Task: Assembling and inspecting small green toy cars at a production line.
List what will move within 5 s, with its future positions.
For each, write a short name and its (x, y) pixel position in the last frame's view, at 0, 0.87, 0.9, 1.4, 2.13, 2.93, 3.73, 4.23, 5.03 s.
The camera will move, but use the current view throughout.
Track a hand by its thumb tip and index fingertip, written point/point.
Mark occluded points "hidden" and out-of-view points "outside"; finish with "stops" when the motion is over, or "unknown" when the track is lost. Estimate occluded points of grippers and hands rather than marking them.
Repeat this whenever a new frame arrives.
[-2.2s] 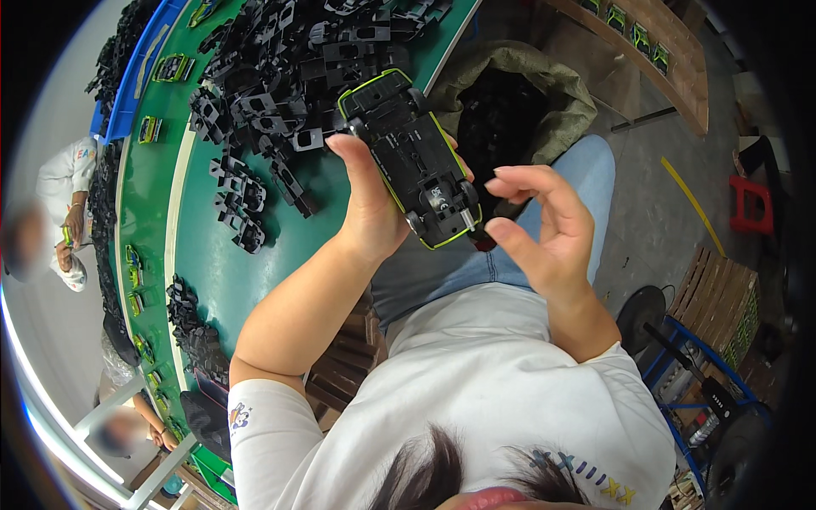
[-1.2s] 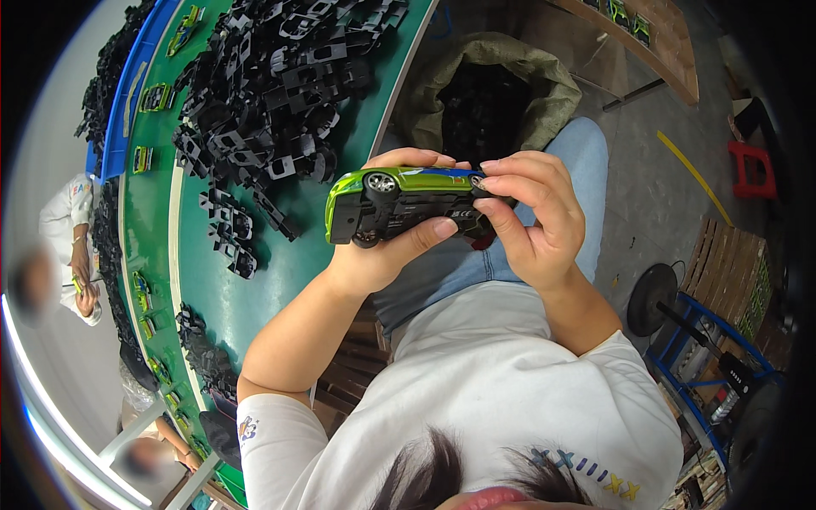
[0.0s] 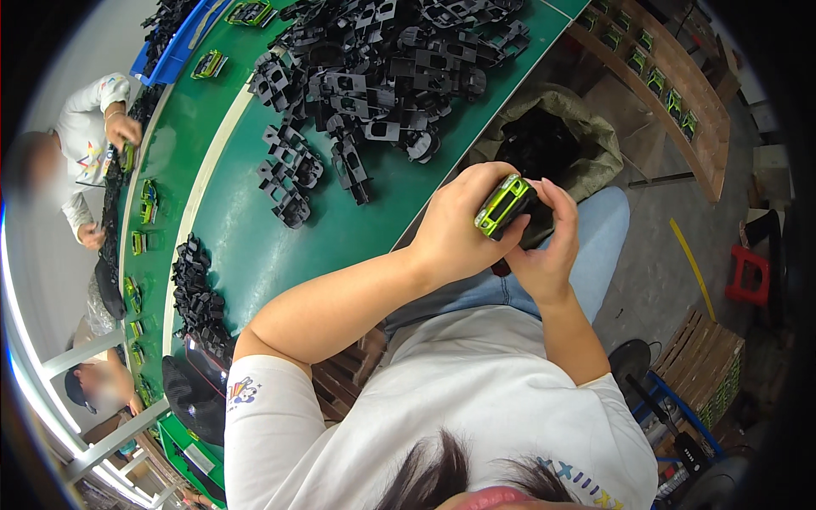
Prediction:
green toy car: (506, 208) (510, 214) (510, 214) (508, 207) (502, 196) (506, 176) (523, 168) (528, 167) (495, 188)
right hand: (500, 223)/(541, 182) (495, 223)/(526, 185) stops

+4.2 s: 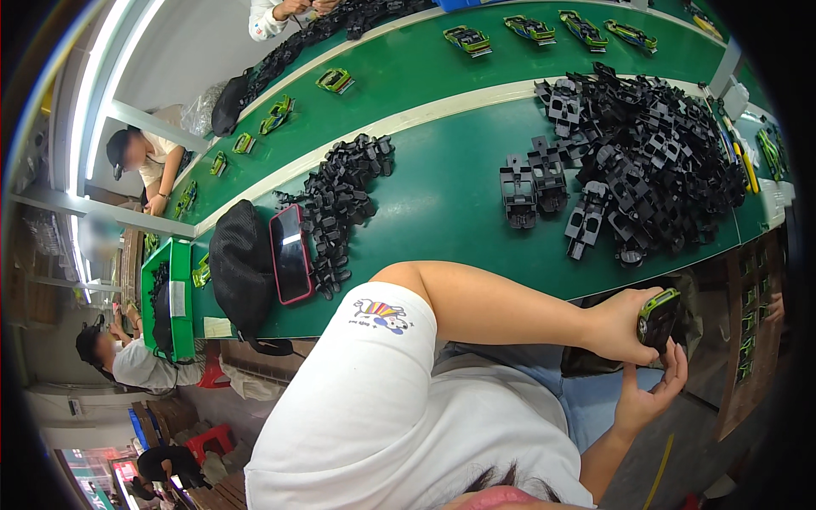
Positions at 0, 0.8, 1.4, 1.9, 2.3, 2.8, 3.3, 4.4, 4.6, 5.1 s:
green toy car: (660, 320) (630, 315) (635, 303) (637, 297) (636, 309) (635, 296) (643, 295) (647, 304) stops
left hand: (651, 351)/(662, 318) (637, 337)/(641, 326) (643, 327)/(646, 313) (644, 320)/(646, 308) (643, 343)/(647, 321) (643, 330)/(643, 322) (644, 327)/(643, 321) (664, 269)/(669, 298) (653, 248)/(666, 295) (651, 244)/(668, 302)
right hand: (632, 358)/(676, 346) (611, 350)/(655, 356) (619, 342)/(658, 352) (618, 336)/(654, 347) (614, 354)/(654, 351) (618, 336)/(656, 343) (619, 336)/(659, 351) (668, 425)/(680, 360) (672, 439)/(659, 363) (674, 437)/(669, 350)

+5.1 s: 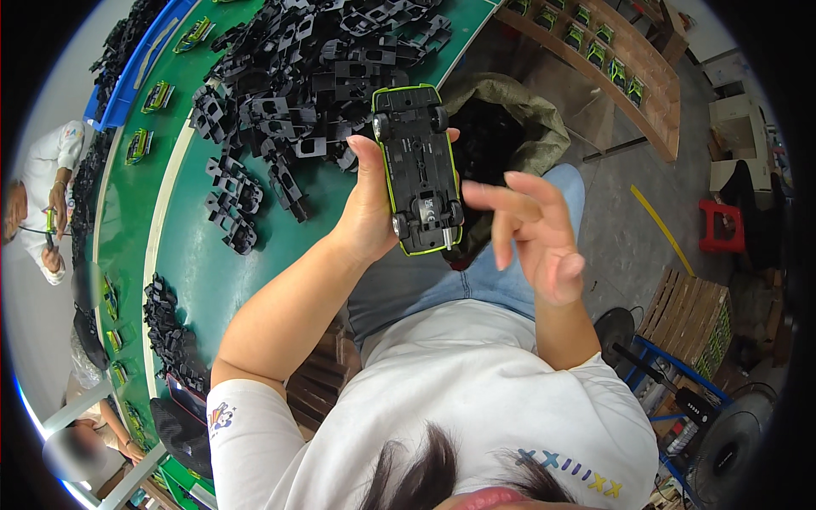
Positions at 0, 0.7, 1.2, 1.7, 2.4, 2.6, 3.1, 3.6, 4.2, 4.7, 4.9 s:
green toy car: (418, 170) (107, 192) (149, 196) (139, 238) (139, 238) (139, 238) (137, 159) (407, 171) (434, 165) (440, 163) (429, 169)
left hand: (333, 138)/(451, 138) (117, 198)/(106, 190) (139, 205)/(129, 193) (113, 257)/(112, 251) (100, 254)/(108, 256) (125, 191)/(118, 186) (128, 174)/(120, 139) (354, 123)/(406, 87) (413, 166)/(450, 129) (408, 167)/(451, 133) (404, 164)/(447, 127)
right hand: (590, 264)/(496, 178) (530, 192)/(505, 200) (490, 199)/(483, 205) (502, 199)/(499, 205) (497, 204)/(495, 207) (498, 206)/(496, 210) (505, 216)/(504, 217) (422, 319)/(400, 119) (502, 407)/(447, 266) (477, 390)/(433, 267) (487, 405)/(429, 302)

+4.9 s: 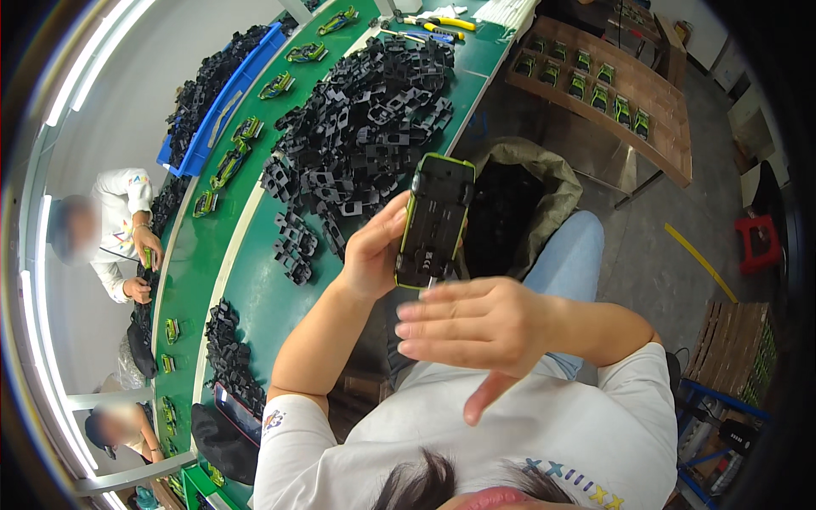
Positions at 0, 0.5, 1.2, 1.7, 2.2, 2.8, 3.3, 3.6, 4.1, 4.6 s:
green toy car: (435, 222) (478, 238) (494, 264) (500, 279) (500, 279) (496, 271) (489, 258) (488, 257) (489, 261) (476, 261)
left hand: (406, 215)/(440, 188) (465, 274)/(456, 196) (459, 283)/(469, 224) (452, 285)/(468, 237) (471, 299)/(465, 222) (469, 276)/(453, 205) (476, 279)/(467, 216) (470, 265)/(465, 228) (474, 279)/(461, 227) (458, 241)/(455, 231)
right hand: (467, 398)/(413, 302) (541, 206)/(507, 212) (535, 265)/(519, 231) (535, 299)/(535, 242) (530, 298)/(534, 242) (525, 285)/(529, 235) (540, 244)/(519, 228) (547, 255)/(519, 230) (551, 259)/(516, 231) (519, 268)/(508, 242)

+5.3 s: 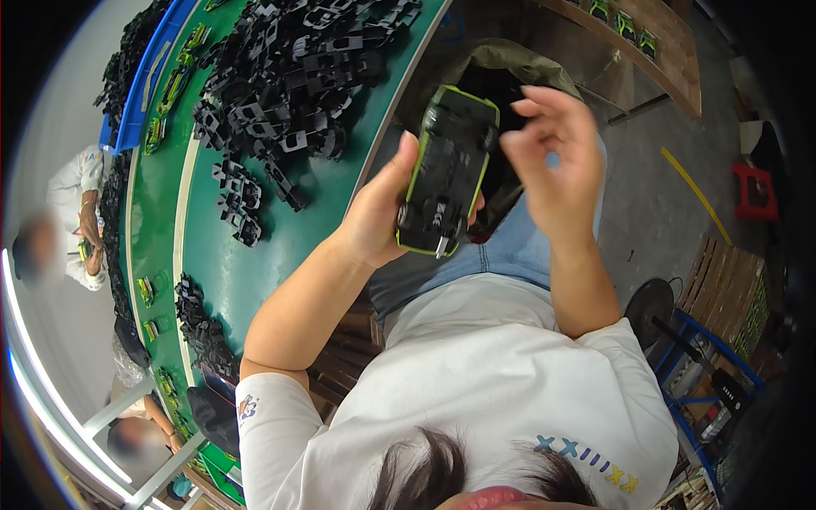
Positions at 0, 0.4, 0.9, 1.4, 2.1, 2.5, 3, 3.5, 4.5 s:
green toy car: (447, 172) (410, 146) (414, 147) (426, 148) (420, 154) (424, 160) (428, 163) (430, 167) outside
left hand: (404, 131)/(477, 166) (353, 118)/(438, 118) (352, 119)/(438, 117) (367, 124)/(447, 128) (359, 125)/(447, 126) (368, 126)/(455, 133) (378, 128)/(459, 137) unknown
right hand: (501, 152)/(521, 109) (505, 320)/(459, 229) (516, 302)/(466, 209) (450, 325)/(417, 239) (489, 271)/(481, 228) (459, 241)/(465, 199) (457, 241)/(467, 196) (456, 243)/(466, 201) (554, 46)/(572, 21)

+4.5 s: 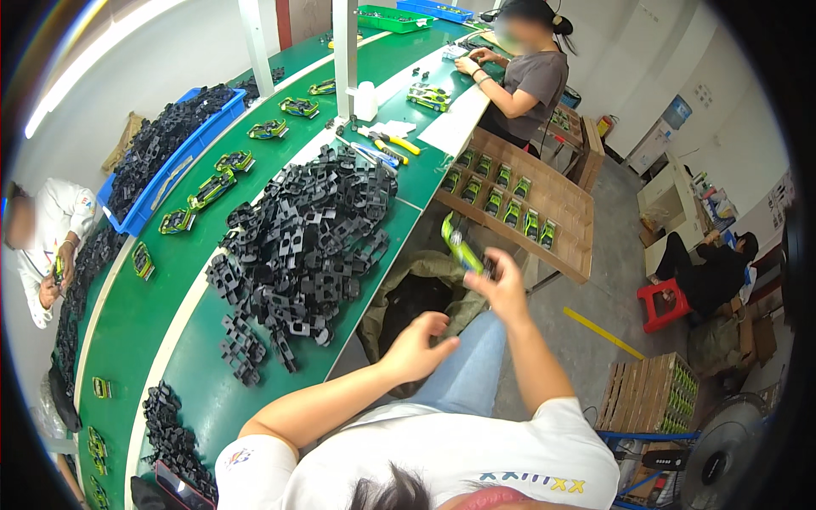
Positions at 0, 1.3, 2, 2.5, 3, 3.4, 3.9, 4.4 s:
green toy car: (465, 247) (414, 127) stops
green toy car: (427, 103) (422, 98) (520, 181) (455, 337) (472, 318) (512, 275) (486, 275) (473, 287)
left hand: (453, 343)/(441, 320) (418, 355)/(411, 333) (425, 364)/(421, 344) (437, 318)/(409, 273) (464, 369)/(444, 303) (472, 435)/(493, 377) (473, 438)/(490, 383) (471, 426)/(486, 370)
right hand: (463, 277)/(479, 253) (421, 109)/(428, 94) (529, 202)/(539, 184) (467, 342)/(464, 321) (497, 303)/(478, 298) (538, 266)/(510, 257) (516, 267)/(484, 259) (499, 276)/(472, 272)

